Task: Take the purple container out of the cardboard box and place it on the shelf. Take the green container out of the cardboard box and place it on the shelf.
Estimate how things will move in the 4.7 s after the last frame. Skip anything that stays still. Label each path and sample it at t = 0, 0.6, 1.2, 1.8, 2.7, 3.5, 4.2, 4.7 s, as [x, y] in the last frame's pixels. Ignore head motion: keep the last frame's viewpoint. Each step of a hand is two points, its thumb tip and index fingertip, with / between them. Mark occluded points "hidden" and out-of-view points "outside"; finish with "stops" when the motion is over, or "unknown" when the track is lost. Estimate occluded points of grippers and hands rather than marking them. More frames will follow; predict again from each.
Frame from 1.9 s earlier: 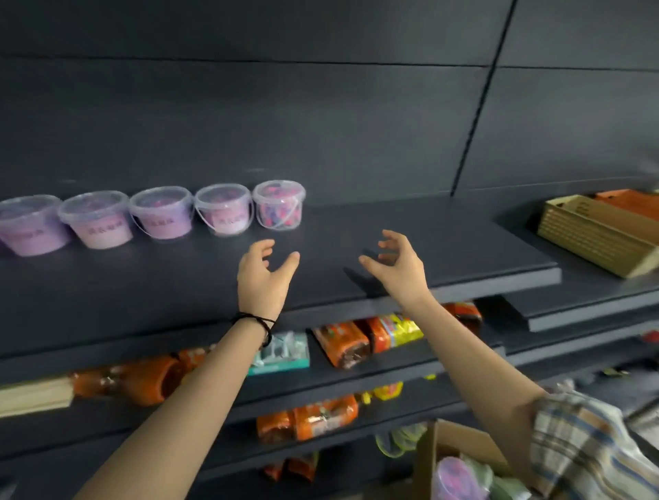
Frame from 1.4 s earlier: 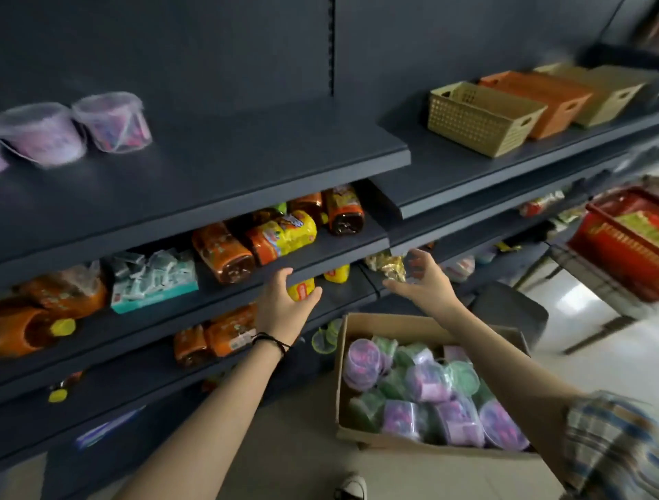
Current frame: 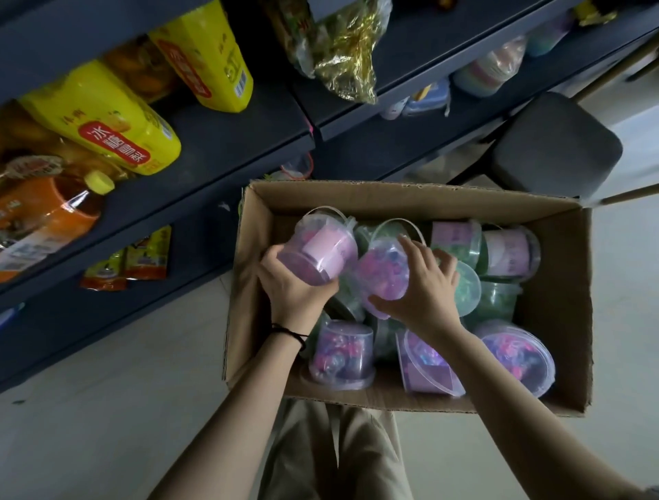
purple laundry pod tub: [317, 248] [322, 263] [305, 291] [279, 301] hidden hidden hidden hidden
purple laundry pod tub: [382, 273] [377, 283] [372, 292] [362, 288] hidden hidden hidden hidden
left hand: [335, 282]/[284, 246] [344, 280]/[293, 253] [322, 301]/[303, 283] [310, 319]/[278, 284] unknown
right hand: [371, 293]/[402, 233] [357, 291]/[405, 257] [349, 299]/[409, 262] [341, 315]/[387, 249] unknown

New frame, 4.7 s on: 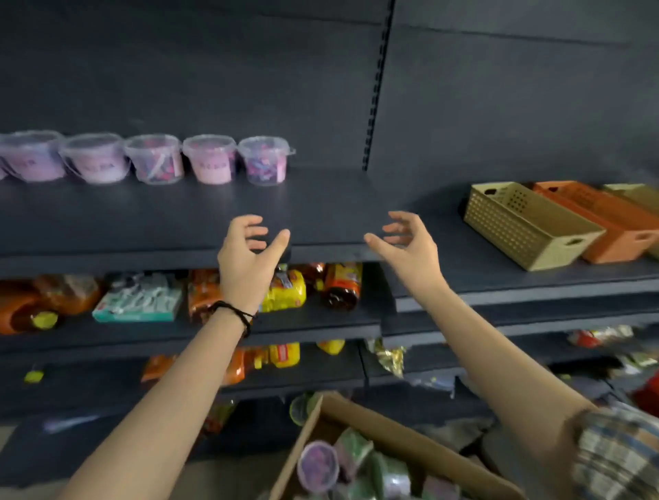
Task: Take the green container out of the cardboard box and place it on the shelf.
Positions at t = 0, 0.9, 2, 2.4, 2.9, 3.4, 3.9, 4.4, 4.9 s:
green laundry pod tub: [390, 476] [390, 476] [396, 486] outside outside [350, 416] outside outside outside
green laundry pod tub: hidden outside [448, 491] outside outside [414, 403] [142, 281] outside outside
left hand: [286, 232]/[263, 222] outside/[359, 479] outside/[394, 457] outside outside/[367, 494] [367, 413]/[325, 407] outside outside outside
right hand: [366, 235]/[387, 216] outside/[428, 493] outside/[468, 494] outside outside [413, 414]/[416, 391] [98, 315]/[189, 245] outside outside

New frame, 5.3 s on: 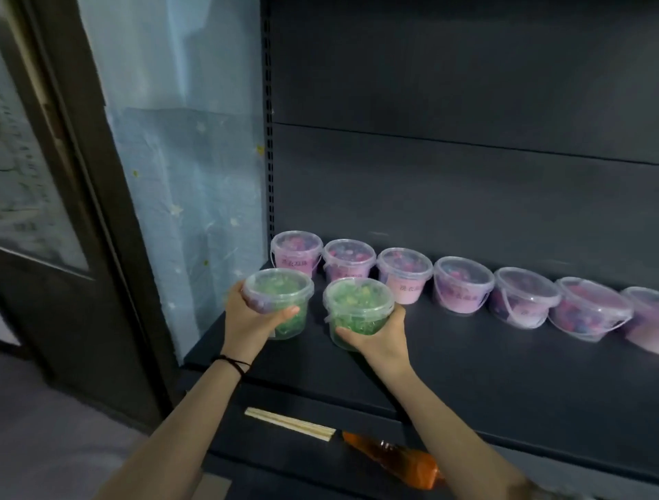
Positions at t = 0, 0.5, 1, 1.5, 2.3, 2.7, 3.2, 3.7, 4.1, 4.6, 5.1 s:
green laundry pod tub: [278, 302] [275, 282] stops
green laundry pod tub: [358, 311] [337, 294] stops
left hand: [296, 310]/[265, 282] [288, 298]/[255, 270] [298, 314]/[273, 295] outside/[641, 477] outside outside outside outside outside outside outside
right hand: [334, 333]/[379, 300] [311, 310]/[357, 292] [391, 342]/[415, 324] outside outside outside outside outside outside outside outside

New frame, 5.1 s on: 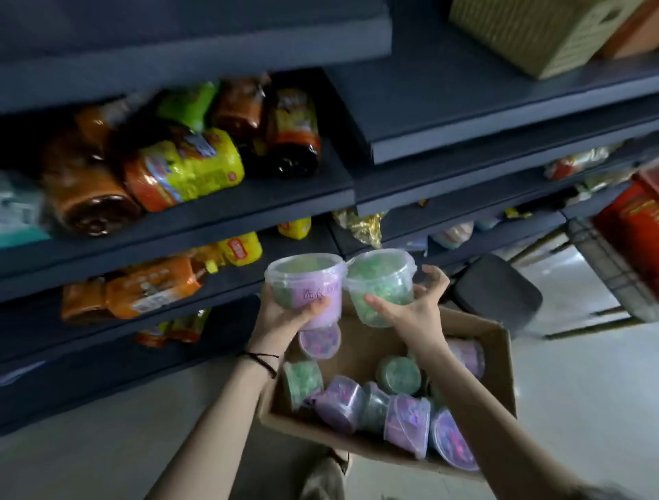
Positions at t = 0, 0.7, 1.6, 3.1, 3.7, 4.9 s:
green laundry pod tub: [306, 288] hidden outside hidden hidden hidden
green laundry pod tub: [381, 286] hidden outside hidden hidden hidden
green laundry pod tub: [303, 382] [303, 382] [303, 382] [303, 382] [303, 382] [323, 386]
purple laundry pod tub: [341, 403] [341, 403] [341, 403] [341, 403] [341, 403] [364, 344]

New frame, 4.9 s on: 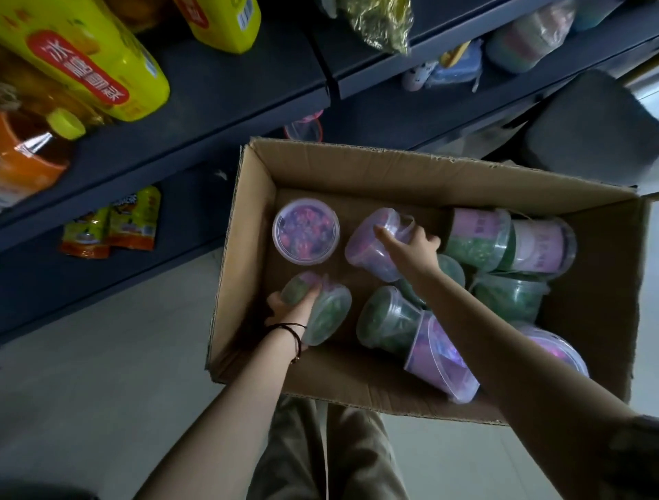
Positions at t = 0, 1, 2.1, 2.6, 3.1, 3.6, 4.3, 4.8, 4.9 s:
left hand: [323, 280]/[287, 295] [333, 338]/[302, 276] unknown
right hand: [376, 227]/[406, 230] [357, 246]/[397, 208] unknown

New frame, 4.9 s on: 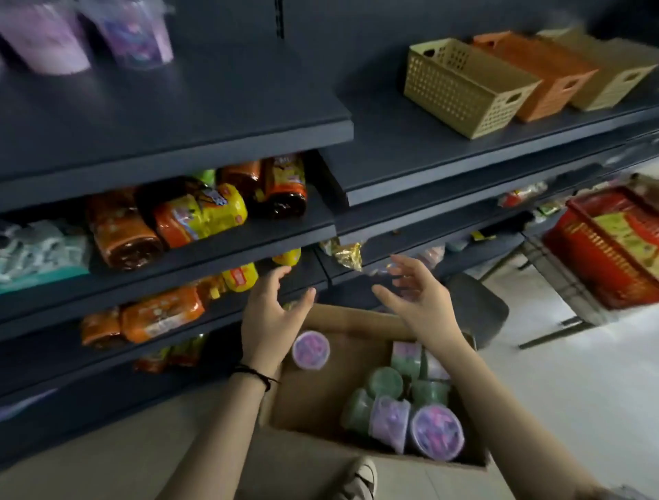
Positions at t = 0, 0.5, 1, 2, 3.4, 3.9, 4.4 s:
purple laundry pod tub: [389, 423] [389, 423] [381, 409] [319, 388] [273, 245] outside outside
green laundry pod tub: [385, 383] [385, 383] [385, 378] [351, 354] [351, 190] [99, 100] [134, 87]
left hand: [312, 289]/[292, 266] [356, 382]/[340, 359] [387, 428]/[372, 380] [328, 386]/[301, 396] [311, 251]/[255, 220] outside outside
right hand: [374, 290]/[388, 259] [375, 401]/[377, 375] [381, 406]/[377, 388] [350, 363]/[368, 351] [334, 238]/[371, 187] outside/[76, 63] [38, 109]/[126, 51]

